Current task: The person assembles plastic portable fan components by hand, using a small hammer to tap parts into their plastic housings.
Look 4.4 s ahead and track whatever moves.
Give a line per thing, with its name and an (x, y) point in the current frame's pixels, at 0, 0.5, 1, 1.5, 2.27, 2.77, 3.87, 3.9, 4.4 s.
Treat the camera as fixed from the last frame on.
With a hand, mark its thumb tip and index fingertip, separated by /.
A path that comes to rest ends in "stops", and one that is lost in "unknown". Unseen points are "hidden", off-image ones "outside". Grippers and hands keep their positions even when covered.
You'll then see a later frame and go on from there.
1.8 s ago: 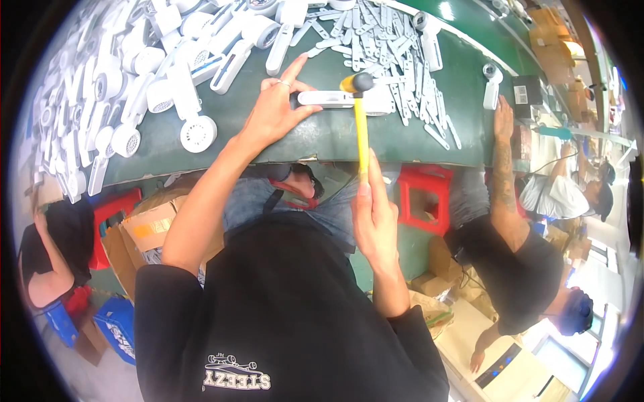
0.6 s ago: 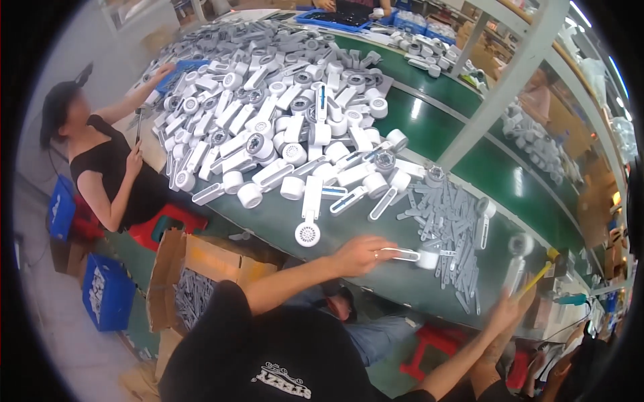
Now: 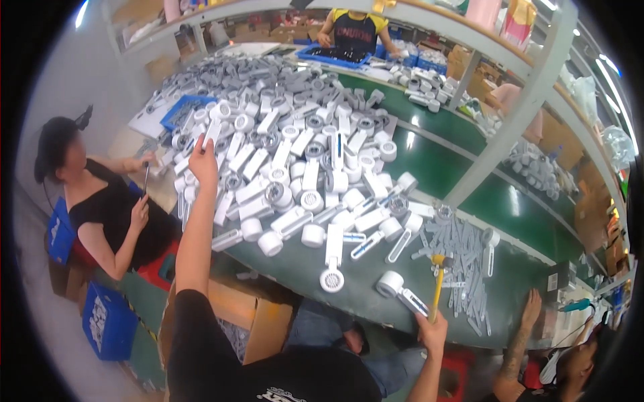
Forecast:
yellow mallet with black tip: (438, 286) (432, 289) (452, 287) (453, 285) (456, 285) (473, 294) (433, 278) (434, 279) (431, 334)
gray plastic cover strip: hidden hidden hidden hidden (415, 293) (429, 306) (409, 300) stops
left hand: (211, 142)/(201, 136) (214, 134)/(207, 126) (374, 212)/(365, 219) (414, 234)/(417, 231) (411, 285)/(417, 280) (391, 302)/(406, 280) (397, 301)/(411, 298) stops
right hand: (417, 314)/(421, 309) (411, 318)/(416, 313) (421, 312)/(427, 300) (426, 307)/(429, 296) (427, 309)/(431, 297) (440, 315)/(437, 311) (412, 304)/(409, 303) (412, 304)/(409, 302) (415, 363)/(428, 347)

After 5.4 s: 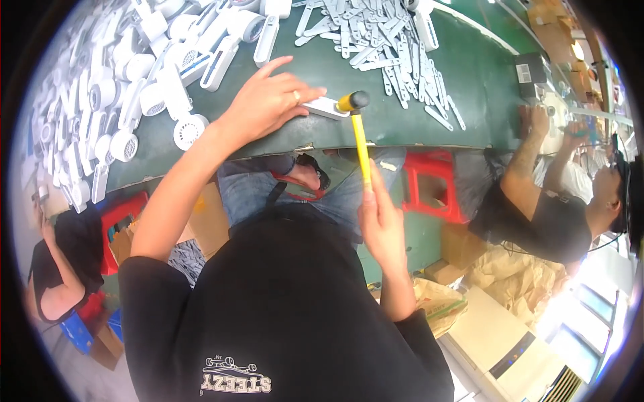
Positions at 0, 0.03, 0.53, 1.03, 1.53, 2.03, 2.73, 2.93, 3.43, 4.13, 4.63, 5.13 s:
yellow mallet with black tip: (361, 143) (369, 139) (378, 124) (381, 119) (343, 123) (455, 31) (387, 69) (349, 83) (354, 90) (392, 76) (386, 74) (349, 72)
white handheld fan: (305, 103) (307, 102) (340, 87) (341, 87) (341, 87) (350, 85) (129, 116) (48, 120) (46, 96) hidden hidden hidden
white handheld fan: (424, 22) (424, 22) (424, 22) (424, 22) (424, 22) (424, 22) (334, 94) (301, 107) (304, 116) (288, 110) stops
gray plastic cover strip: (324, 106) (328, 106) (325, 91) (327, 90) (316, 93) (329, 91) hidden hidden hidden hidden hidden hidden
gray plastic cover strip: hidden hidden hidden hidden hidden hidden hidden hidden hidden hidden (307, 15) (326, 106)
left hand: (304, 107)/(322, 97) (305, 104)/(323, 94) (306, 110)/(320, 89) (310, 105)/(319, 91) (309, 106)/(307, 62) (309, 107)/(319, 85) (131, 160)/(113, 148) (56, 135)/(48, 139) (53, 94)/(46, 99) (293, 13)/(285, 11) (315, 28)/(307, 23) (287, 121)/(289, 83)
right hand: (365, 188)/(374, 158) (371, 189)/(379, 160) (379, 181)/(386, 151) (375, 176)/(388, 144) (355, 179)/(363, 146) (430, 60)/(452, 58) (379, 111)/(381, 102) (345, 122)/(345, 112) (345, 131)/(347, 123) (356, 111)/(357, 94) (350, 107)/(348, 92) (339, 114)/(337, 105)

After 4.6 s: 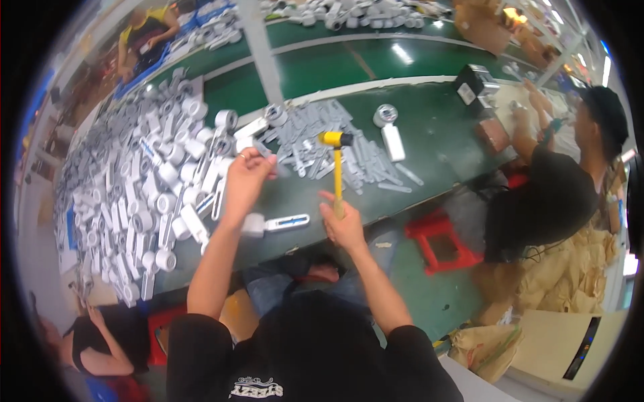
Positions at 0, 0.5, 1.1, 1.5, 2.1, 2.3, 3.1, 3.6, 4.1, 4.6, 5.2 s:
yellow mallet with black tip: (338, 173) (308, 184) (287, 202) (298, 183) (336, 213) (341, 233) (354, 214) (331, 203) (318, 209) (407, 123) (349, 145)
white handheld fan: (274, 224) (274, 225) (274, 227) (282, 224) (279, 222) (283, 220) (299, 201) (295, 195) (294, 195) (297, 196) (140, 263)
white handheld fan: (390, 133) (390, 133) (390, 133) (390, 133) (390, 133) (390, 133) (390, 133) (390, 133) (390, 133) (391, 131) (319, 178)
gray plastic cover strip: (265, 153) (301, 215) (284, 223) (294, 220) (295, 219) (298, 218) (294, 216) (285, 204) (285, 204) (287, 206) hidden
left hand: (273, 161)/(268, 158) (277, 233)/(268, 207) (280, 232)/(275, 210) (281, 232)/(285, 222) (284, 228)/(293, 220) (286, 226)/(294, 218) (285, 218)/(298, 210) (281, 223)/(282, 209) (280, 222)/(281, 208) (280, 224)/(279, 209) (146, 274)/(135, 270)
right hand: (319, 210)/(318, 197) (311, 218)/(310, 211) (302, 221)/(298, 215) (303, 217)/(304, 213) (345, 254)/(349, 229) (346, 273)/(351, 247) (357, 259)/(359, 232) (338, 256)/(339, 227) (332, 247)/(336, 222) (393, 157)/(413, 150) (352, 189)/(356, 190)

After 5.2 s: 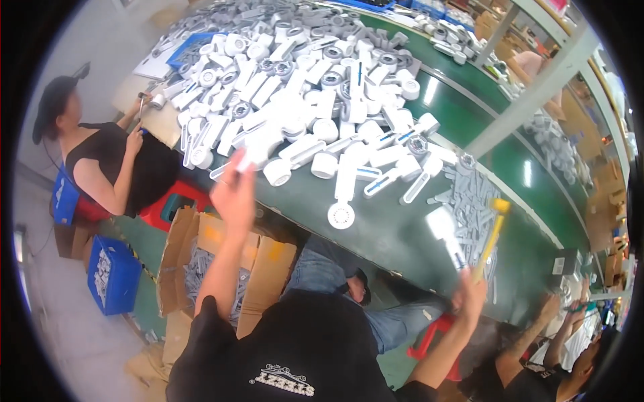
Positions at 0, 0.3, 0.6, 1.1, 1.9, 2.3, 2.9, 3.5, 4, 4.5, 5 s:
yellow mallet with black tip: (490, 239) (452, 241) (441, 239) (444, 227) (499, 284) (497, 272) (479, 256) (478, 226) (473, 225) (480, 241) (478, 249)
white handheld fan: (254, 153) (182, 91) (183, 80) hidden hidden hidden hidden hidden hidden hidden hidden
white handheld fan: (449, 237) (416, 249) (415, 247) (405, 237) (412, 243) (403, 241) stops
gray plastic cover strip: hidden hidden hidden hidden hidden hidden hidden (442, 191) (441, 186) (436, 245) (444, 247)
left hand: (251, 168)/(241, 152) (181, 101)/(173, 100) (182, 90)/(175, 85) (205, 110)/(206, 115) (429, 244)/(422, 242) (419, 199)/(427, 192) (430, 182)/(427, 178) (439, 201)/(433, 196) (440, 201)/(432, 192) (406, 250)/(415, 233) (411, 258)/(420, 248)
right hand: (466, 268)/(463, 270) (435, 270)/(434, 275) (430, 268)/(433, 281) (427, 259)/(424, 258) (480, 303)/(487, 301) (478, 288)/(484, 284) (454, 271)/(457, 265) (451, 250)/(450, 249) (446, 247)/(451, 238) (447, 257)/(443, 258) (445, 262)/(443, 262)

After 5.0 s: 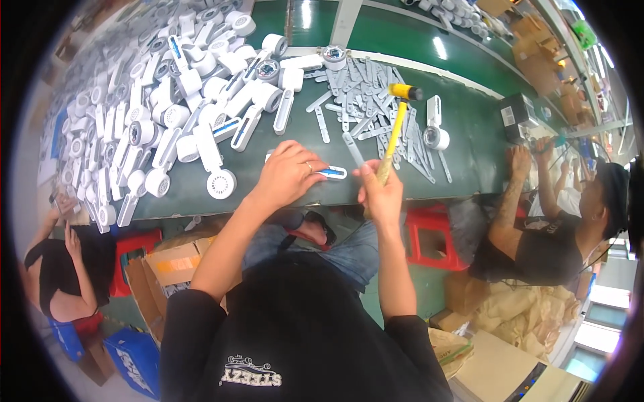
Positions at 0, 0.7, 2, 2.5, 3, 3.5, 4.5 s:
yellow mallet with black tip: (394, 134) (332, 133) (394, 135) (327, 143) (343, 130) (352, 135) (366, 205)
gray plastic cover strip: (354, 151) (324, 158) (351, 165) (318, 171) (326, 168) (326, 173) (330, 174)
left hand: (322, 180)/(326, 166) (317, 180)/(324, 166) (308, 175)/(307, 157) (311, 178)/(309, 162) (311, 176)/(308, 164) (310, 178)/(310, 166) (310, 173)/(323, 168)
right hand: (364, 166)/(364, 167) (338, 170)/(344, 166) (369, 172)/(364, 167) (335, 178)/(335, 173) (337, 167)/(338, 166) (337, 172)/(333, 172) (362, 247)/(368, 222)

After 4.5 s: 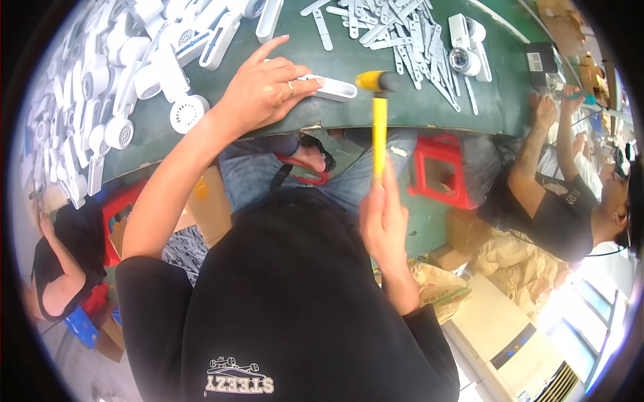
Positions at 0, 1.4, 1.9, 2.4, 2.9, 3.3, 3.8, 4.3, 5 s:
yellow mallet with black tip: (379, 129) (352, 97) (325, 108) (339, 110) (505, 59) (532, 73) (394, 55) (398, 67) (369, 56)
white handheld fan: (309, 84) (321, 69) (321, 68) (326, 69) (328, 72) (254, 76) (39, 154) hidden hidden
white handheld fan: (481, 50) (481, 50) (481, 50) (481, 50) (481, 50) (491, 44) (343, 75) (344, 80) (326, 78)
gray plastic cover strip: (331, 88) (306, 77) (293, 80) (299, 80) (308, 78) (234, 101) hidden hidden hidden
gray plastic ring: hidden hidden hidden (334, 18) (334, 18) (334, 18) (334, 18) (328, 14) (320, 10)
left hand: (304, 89)/(322, 82) (288, 97)/(298, 80) (290, 96)/(279, 54) (294, 94)/(275, 47) (290, 98)/(299, 77) (221, 133)/(214, 115) (42, 163)/(41, 164) unknown
right hand: (374, 183)/(381, 151) (364, 158)/(371, 124) (349, 168)/(355, 127) (353, 162)/(367, 126) (482, 80)/(490, 80) (498, 78)/(502, 73) (378, 95)/(378, 80) (379, 103)/(379, 95) (359, 97)/(358, 84)

